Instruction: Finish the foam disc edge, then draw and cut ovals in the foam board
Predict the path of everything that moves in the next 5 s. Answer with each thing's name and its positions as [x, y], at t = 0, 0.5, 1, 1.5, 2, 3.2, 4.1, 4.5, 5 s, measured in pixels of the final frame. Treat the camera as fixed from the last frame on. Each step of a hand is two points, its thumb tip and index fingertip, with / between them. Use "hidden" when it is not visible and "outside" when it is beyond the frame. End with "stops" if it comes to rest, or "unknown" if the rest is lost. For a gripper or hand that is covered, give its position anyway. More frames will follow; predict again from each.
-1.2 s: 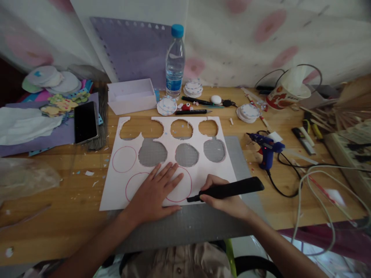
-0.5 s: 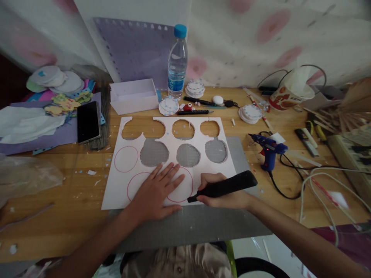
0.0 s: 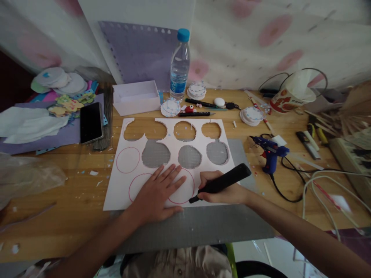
black utility knife: [221, 182] [254, 194] [256, 223] [217, 229] [213, 233] [244, 234] [212, 209] [210, 209] [197, 210]
left hand: [182, 210]/[187, 178] [181, 209]/[187, 178] [185, 207]/[189, 177] [186, 206]/[191, 178] [187, 206]/[191, 178] [190, 201]/[190, 190] [171, 196]/[173, 192] [169, 210]/[172, 170] unknown
right hand: [199, 197]/[204, 194] [225, 185]/[226, 184] [227, 198]/[230, 195] [204, 206]/[205, 203] [203, 207]/[198, 205] [216, 205]/[226, 205] [217, 221]/[206, 210] [215, 220]/[205, 199] [215, 222]/[196, 205]

